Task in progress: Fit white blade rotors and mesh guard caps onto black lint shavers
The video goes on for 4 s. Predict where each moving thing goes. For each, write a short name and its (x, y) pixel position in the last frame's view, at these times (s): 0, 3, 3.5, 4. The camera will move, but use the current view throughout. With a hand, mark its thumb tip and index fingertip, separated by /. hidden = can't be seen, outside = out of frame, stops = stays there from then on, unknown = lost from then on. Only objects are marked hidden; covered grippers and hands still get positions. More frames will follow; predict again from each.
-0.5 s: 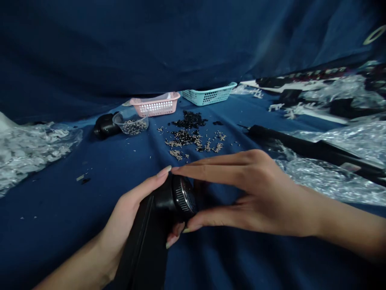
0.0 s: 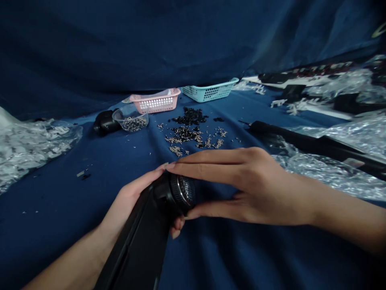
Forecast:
black lint shaver body: (145, 230) hidden (198, 184) (189, 222)
round metal mesh guard cap: (183, 191) hidden (233, 181) hidden

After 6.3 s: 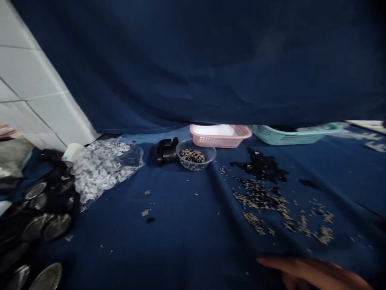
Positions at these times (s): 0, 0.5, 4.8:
teal plastic basket: (293, 134) (293, 134) (311, 140)

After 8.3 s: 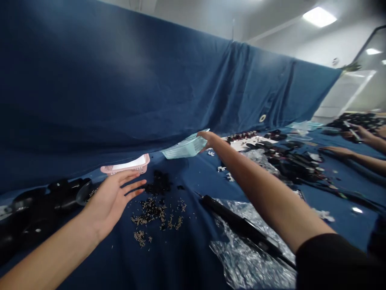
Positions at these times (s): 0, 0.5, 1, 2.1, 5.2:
black lint shaver body: hidden hidden (30, 233) outside outside
left hand: (134, 172)/(139, 167) (71, 211)/(75, 211) (44, 247)/(58, 214) outside (79, 224)/(82, 225)

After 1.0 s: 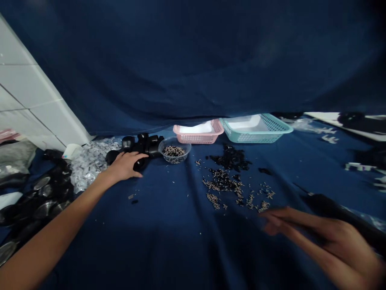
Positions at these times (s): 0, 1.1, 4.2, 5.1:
black lint shaver body: (138, 163) (229, 261) (224, 252) outside
white blade rotor: hidden hidden (181, 176) (210, 224)
left hand: (143, 175)/(148, 157) outside/(194, 243) (179, 169)/(176, 170) (212, 218)/(201, 214)
right hand: (263, 217)/(260, 225) (220, 273)/(216, 227) (227, 265)/(218, 219) (208, 238)/(205, 208)

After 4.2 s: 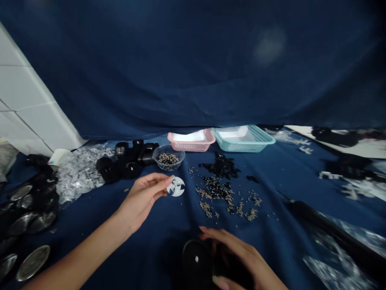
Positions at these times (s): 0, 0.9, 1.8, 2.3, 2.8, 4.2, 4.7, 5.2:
black lint shaver body: (217, 264) outside outside outside stops
white blade rotor: (176, 186) (203, 236) (234, 241) (226, 254) (223, 258) (216, 268) (211, 265) (210, 263)
left hand: (173, 179)/(171, 180) (206, 229)/(195, 225) (187, 238)/(204, 224) (193, 225)/(199, 236) (196, 229)/(200, 237) (198, 229)/(211, 243) stops
right hand: (220, 278)/(211, 230) (202, 250)/(198, 219) (238, 259)/(226, 221) (233, 278)/(219, 232) (227, 282)/(215, 237) (217, 286)/(214, 259) (212, 281)/(206, 252) (217, 278)/(208, 246)

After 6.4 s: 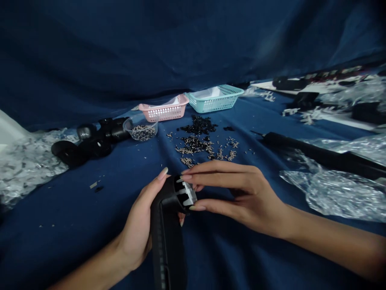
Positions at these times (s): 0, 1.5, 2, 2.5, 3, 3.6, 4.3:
black lint shaver body: (167, 234) hidden (166, 224) (172, 236) (171, 236) (172, 232) (176, 231)
white blade rotor: (187, 193) (221, 138) (202, 166) (196, 187) (195, 195) stops
right hand: (194, 208)/(180, 180) (233, 143)/(219, 120) (208, 185)/(196, 155) (201, 202)/(186, 178) (204, 212)/(187, 187) (201, 212)/(183, 187) (200, 208)/(184, 185)

